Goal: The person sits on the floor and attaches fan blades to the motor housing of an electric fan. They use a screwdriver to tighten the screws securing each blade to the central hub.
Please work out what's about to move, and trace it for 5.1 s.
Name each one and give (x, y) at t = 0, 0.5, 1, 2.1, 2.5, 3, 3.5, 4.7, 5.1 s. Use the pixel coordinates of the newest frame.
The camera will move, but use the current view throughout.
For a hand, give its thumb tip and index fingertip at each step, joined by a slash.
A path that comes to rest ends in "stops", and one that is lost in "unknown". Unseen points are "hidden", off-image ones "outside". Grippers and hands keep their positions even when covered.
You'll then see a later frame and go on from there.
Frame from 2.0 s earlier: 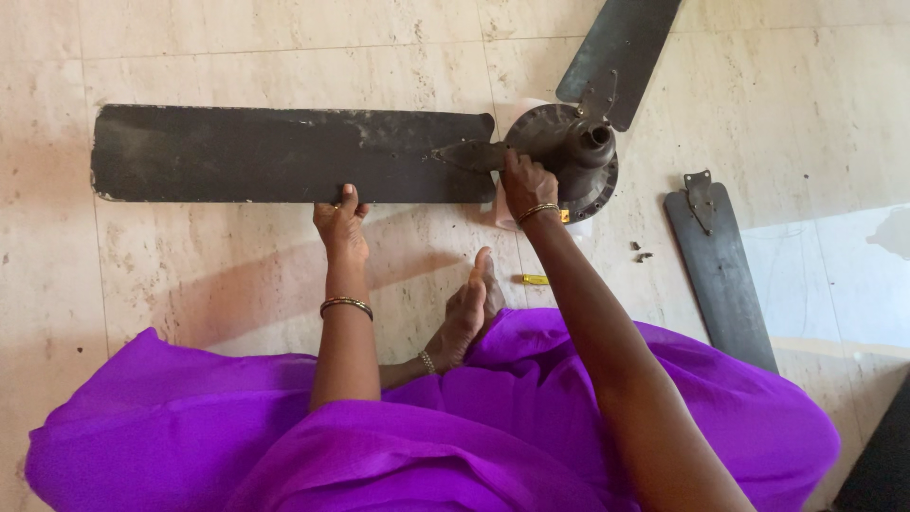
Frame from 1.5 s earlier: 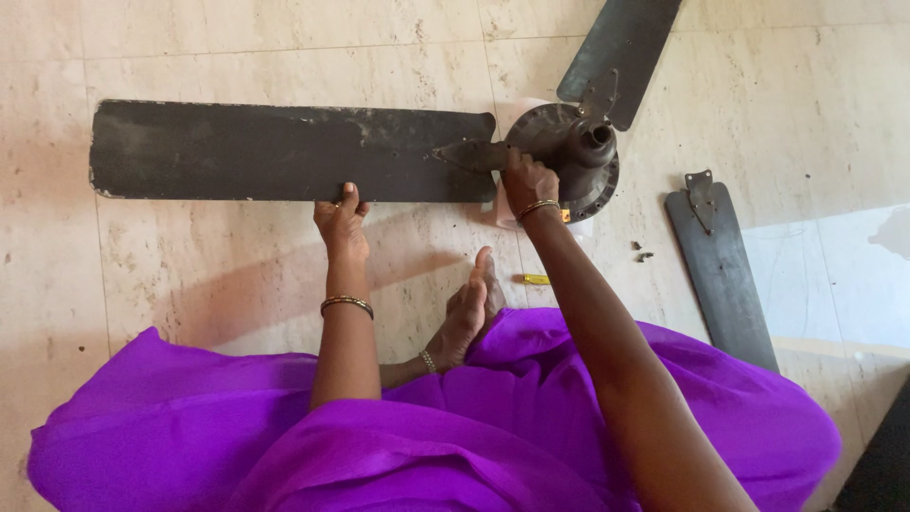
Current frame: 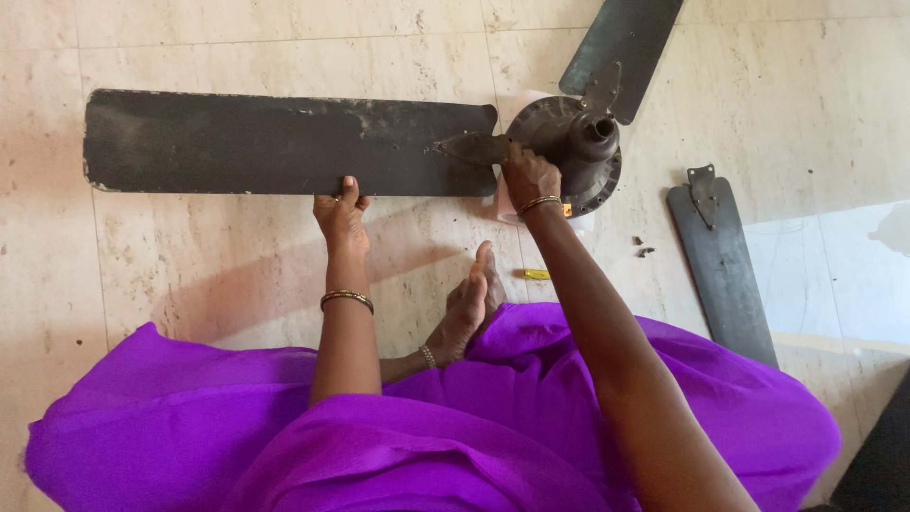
right hand: (507, 161)/(516, 154) (518, 171)/(521, 153) (507, 159)/(515, 155) (649, 213)/(655, 216) (659, 238)/(661, 234) (632, 243)/(632, 241) (645, 223)/(635, 222) (597, 240)/(602, 237) (523, 176)/(520, 181)

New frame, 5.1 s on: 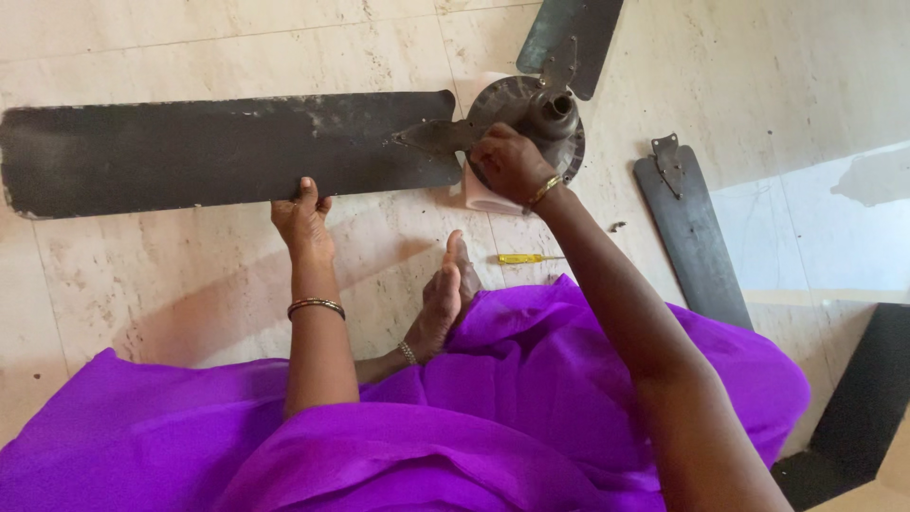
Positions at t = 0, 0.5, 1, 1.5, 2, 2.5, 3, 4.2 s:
left hand: (312, 174)/(300, 173) (314, 176)/(307, 177) (318, 176)/(315, 181) stops
right hand: (484, 158)/(482, 164) (489, 111)/(478, 119) (490, 119)/(482, 125) (491, 123)/(487, 124) (485, 120)/(493, 119) (491, 123)/(488, 126) (490, 118)/(500, 116) (489, 127)/(486, 124)

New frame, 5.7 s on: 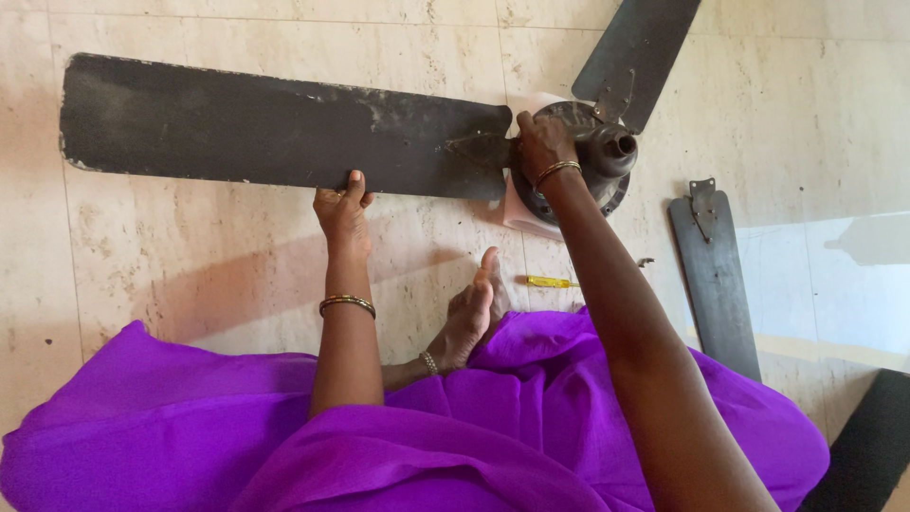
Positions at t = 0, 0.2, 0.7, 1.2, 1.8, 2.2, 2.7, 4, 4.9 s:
right hand: (523, 146)/(528, 133) (525, 148)/(528, 139) (523, 145)/(530, 140) (519, 146)/(530, 142) (519, 145)/(527, 141) (517, 148)/(527, 138) (518, 145)/(526, 139) (515, 150)/(526, 135) (509, 158)/(524, 138)

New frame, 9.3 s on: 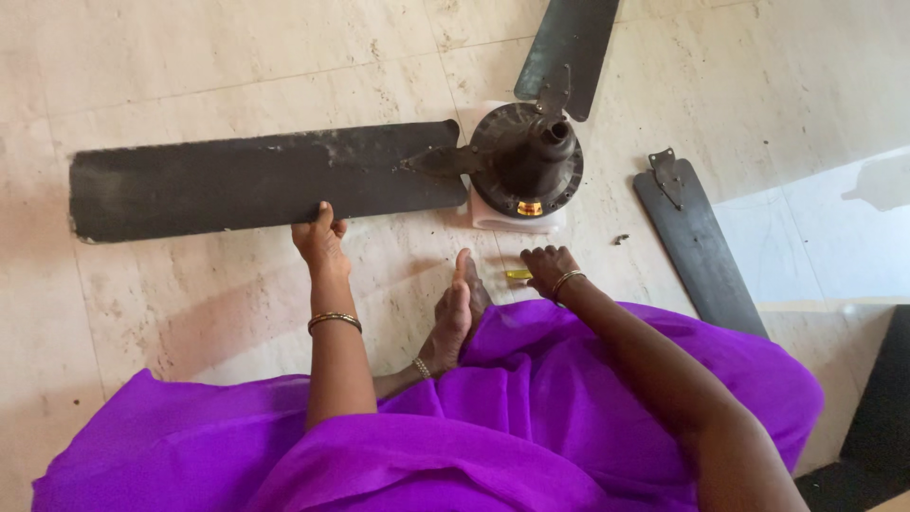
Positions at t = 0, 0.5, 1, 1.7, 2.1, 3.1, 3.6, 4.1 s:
black fan blade with chipped paint: (270, 179) (304, 199) (322, 198) (310, 183) stops
yellow-handled screwdriver: (523, 274) (519, 246) (548, 164) (551, 162) (532, 164) (517, 163) stops
left hand: (327, 200)/(316, 196) (341, 219)/(330, 216) (348, 223)/(347, 223) (391, 240)/(379, 234) (486, 307)/(476, 291) (451, 252)/(439, 239) stops
right hand: (529, 283)/(528, 260) (531, 256)/(520, 239) (536, 168)/(531, 155) (538, 166)/(549, 147) (525, 169)/(537, 149) (522, 163)/(526, 148) stops

